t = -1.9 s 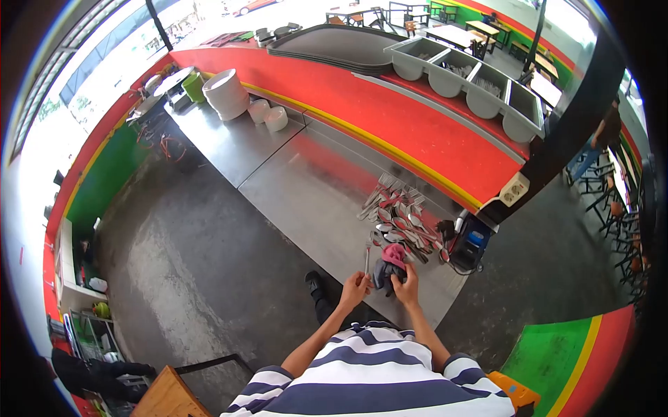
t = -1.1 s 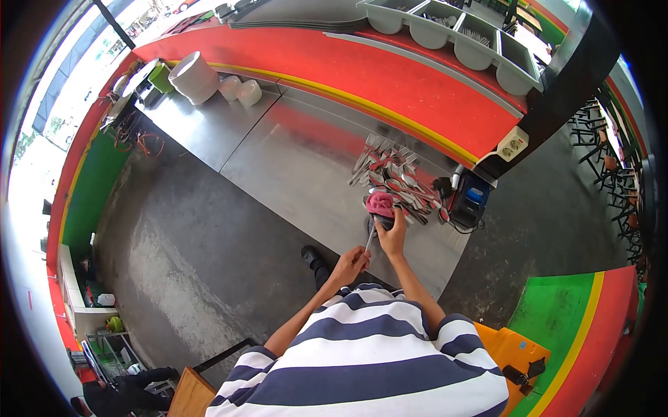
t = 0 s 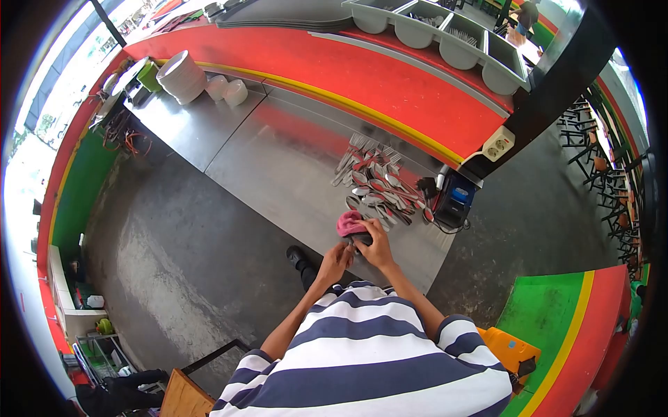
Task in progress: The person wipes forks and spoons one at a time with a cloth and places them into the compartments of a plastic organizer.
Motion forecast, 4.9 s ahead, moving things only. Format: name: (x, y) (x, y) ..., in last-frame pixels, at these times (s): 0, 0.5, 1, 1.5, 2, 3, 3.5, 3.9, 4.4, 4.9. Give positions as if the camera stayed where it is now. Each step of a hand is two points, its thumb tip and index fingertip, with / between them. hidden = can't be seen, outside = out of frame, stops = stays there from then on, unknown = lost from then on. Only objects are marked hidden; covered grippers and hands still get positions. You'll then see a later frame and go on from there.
pink and gray cloth: (353, 228) (378, 212) (349, 238) (363, 223) (403, 220) (379, 226) (396, 220) (356, 218) (359, 223) (359, 223)
metal fork: (349, 246) (358, 244) (358, 248) (358, 252) (356, 257) (373, 252) (353, 233) (342, 212) (352, 172) (405, 88)
left hand: (349, 248)/(353, 251) (349, 257)/(353, 262) (339, 245)/(345, 256) (355, 258)/(356, 269) (350, 269)/(353, 274) (370, 264)/(364, 282) (356, 247)/(362, 263) (346, 220)/(349, 235) (347, 193)/(345, 198) (385, 114)/(383, 117)
right hand: (356, 240)/(358, 222) (378, 222)/(388, 207) (352, 251)/(354, 232) (364, 239)/(370, 221) (401, 227)/(410, 221) (381, 240)/(388, 223) (393, 224)/(406, 217) (357, 217)/(364, 206) (350, 176)/(352, 174) (392, 99)/(395, 102)

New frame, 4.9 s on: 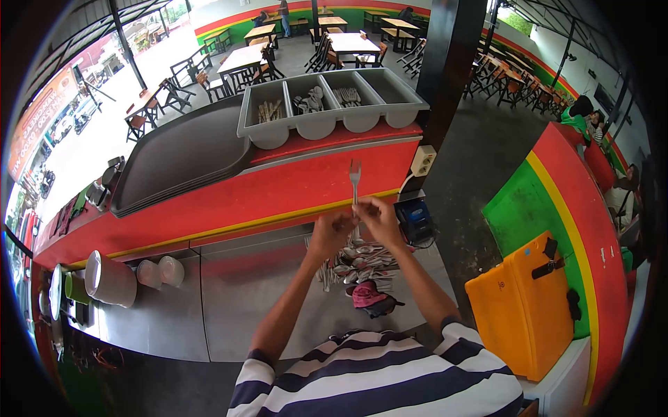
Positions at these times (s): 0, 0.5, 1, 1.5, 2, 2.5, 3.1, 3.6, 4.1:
pink and gray cloth: (372, 298) (372, 298) (372, 298) (372, 298) (372, 298) (370, 299) (373, 299) (370, 309) (362, 285)
metal fork: (355, 189) (354, 85) (365, 80) (361, 94) hidden hidden hidden hidden hidden
metal fork: hidden hidden hidden hidden hidden (326, 275) (333, 287) (350, 299) (368, 312)
left hand: (356, 221)/(352, 224) (360, 109)/(353, 111) (362, 94)/(359, 94) (363, 96)/(360, 94) (351, 262)/(350, 261) (329, 288)/(323, 289) (334, 302)/(334, 303) (376, 323)/(372, 317) (374, 326)/(372, 327)
right hand: (355, 207)/(355, 206) (355, 97)/(357, 94) (363, 84)/(367, 85) (367, 87)/(371, 85) (367, 265)/(365, 263) (390, 315)/(375, 299) (389, 308)/(381, 297) (381, 319)/(373, 304) (368, 297)/(364, 284)

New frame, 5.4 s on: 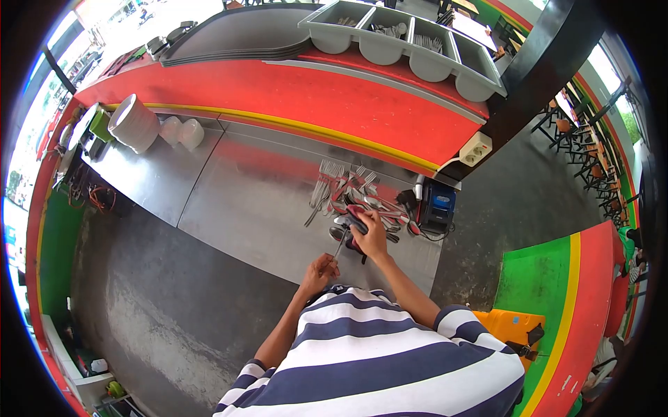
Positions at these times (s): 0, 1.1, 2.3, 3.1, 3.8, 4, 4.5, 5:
pink and gray cloth: (355, 224) (345, 267) (332, 275) (346, 232) (351, 255) stops
metal fork: (340, 245) hidden (322, 298) (331, 268) (351, 213) (379, 171) (454, 47) (452, 38)
left hand: (335, 263)/(336, 264) (337, 274)/(337, 285) (323, 297)/(324, 304) (325, 286)/(329, 294) (344, 237)/(349, 247) (369, 206)/(371, 217) (441, 68)/(433, 72) (443, 51)/(439, 51)
right hand: (353, 227)/(359, 214) (333, 265)/(340, 264) (323, 291)/(328, 280) (344, 233)/(354, 224) (351, 232)/(348, 228) (373, 196)/(370, 198) (444, 61)/(443, 62) (446, 50)/(451, 51)

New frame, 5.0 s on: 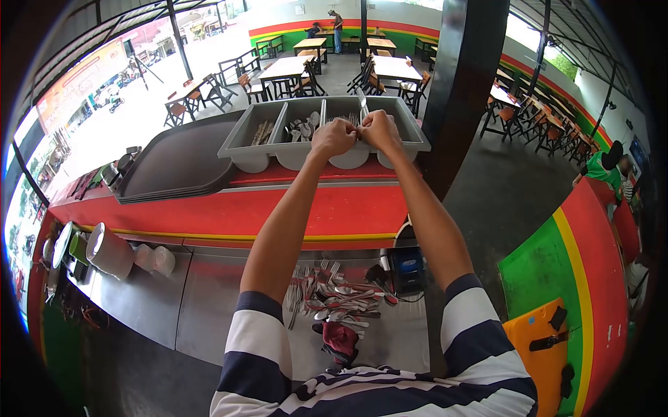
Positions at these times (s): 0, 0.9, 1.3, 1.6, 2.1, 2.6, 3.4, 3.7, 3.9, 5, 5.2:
pink and gray cloth: (338, 341) (338, 341) (337, 339) (336, 336) (336, 342) (347, 351) (366, 337) (367, 342) (353, 367) (357, 324) (351, 343)
metal fork: (295, 311) (295, 311) (295, 311) (298, 315) (299, 330) (345, 370) (360, 371) (342, 370) (344, 372) (350, 382) (338, 372)
left hand: (355, 133)/(352, 133) (314, 190)/(315, 187) (296, 326)/(289, 322) (295, 328)/(294, 329) (309, 349)/(312, 349) (346, 371)/(348, 369) (355, 386)/(358, 385) (353, 388)/(359, 391) (363, 386)/(367, 391) (354, 396)/(363, 403) (347, 390)/(358, 395)
right hand: (358, 128)/(365, 126) (352, 174)/(355, 177) (337, 369)/(327, 352) (332, 358)/(328, 339) (331, 352)/(330, 339) (344, 354)/(344, 345) (369, 336)/(366, 330) (372, 341)/(365, 337) (356, 373)/(350, 367) (362, 330)/(361, 319) (360, 357)/(351, 344)

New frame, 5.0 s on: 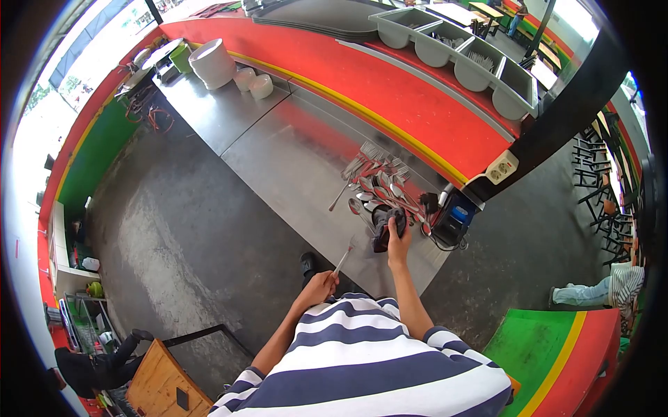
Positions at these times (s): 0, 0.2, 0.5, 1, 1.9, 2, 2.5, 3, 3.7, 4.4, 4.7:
pink and gray cloth: (386, 224) (371, 231) (352, 249) (370, 243) (359, 236) (360, 235) (376, 217) (346, 245) (368, 218) (358, 221) (362, 222)
metal fork: (343, 259) (341, 242) (345, 251) (352, 265) (348, 259) (350, 258) (348, 250) (349, 233) (350, 210) (347, 188) (380, 172)
left hand: (336, 272)/(336, 286) (335, 263)/(338, 276) (344, 266)/(344, 278) (344, 277)/(344, 291) (345, 265)/(347, 277) (345, 266)/(347, 278) (338, 263)/(338, 277) (343, 247)/(340, 261) (331, 220)/(330, 226) (326, 200)/(319, 212) (352, 188)/(350, 200)
right hand: (391, 219)/(395, 214) (373, 235)/(374, 221) (352, 263)/(350, 246) (372, 247)/(374, 232) (355, 254)/(357, 236) (358, 251)/(360, 233) (375, 226)/(384, 211) (349, 238)/(348, 238) (376, 198)/(373, 203) (353, 200)/(355, 194) (371, 179)/(371, 175)

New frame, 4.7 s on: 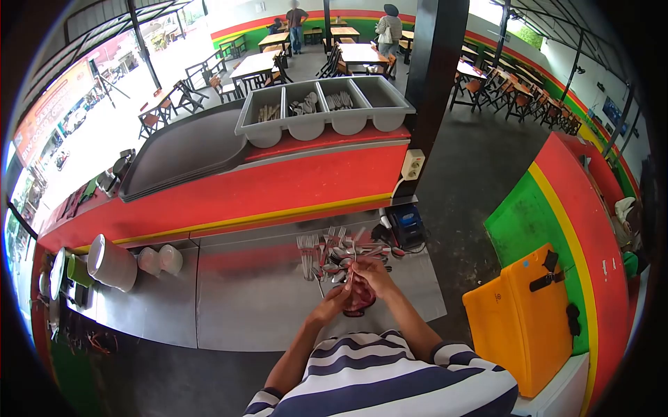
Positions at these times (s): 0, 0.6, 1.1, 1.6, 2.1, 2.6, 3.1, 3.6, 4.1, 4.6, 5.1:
pink and gray cloth: (359, 297) (359, 297) (359, 297) (359, 297) (359, 297) (357, 298) (353, 312) (335, 297) (340, 284) (348, 273) (329, 292)
metal fork: (354, 255) (354, 119) (354, 83) (355, 93) hidden hidden hidden hidden hidden hidden hidden
metal fork: (319, 283) (319, 283) (319, 283) (319, 283) (319, 283) (319, 283) (317, 292) (324, 296) (333, 299) (334, 296) hidden
left hand: (350, 285)/(357, 293) (356, 138)/(353, 139) (356, 100)/(354, 98) (354, 99)/(353, 97) (342, 227)/(340, 226) (327, 299)/(318, 295) (321, 305)/(321, 310) (328, 302)/(330, 305) (333, 303)/(333, 307) (323, 308)/(325, 310) (325, 291)/(329, 309)
right hand: (353, 266)/(348, 263) (350, 122)/(353, 121) (349, 89)/(355, 89) (356, 88)/(359, 87) (355, 238)/(354, 232) (354, 316)/(359, 294) (353, 318)/(351, 308) (329, 294)/(330, 293) (340, 274)/(338, 273) (355, 260)/(351, 259) (331, 288)/(329, 289)

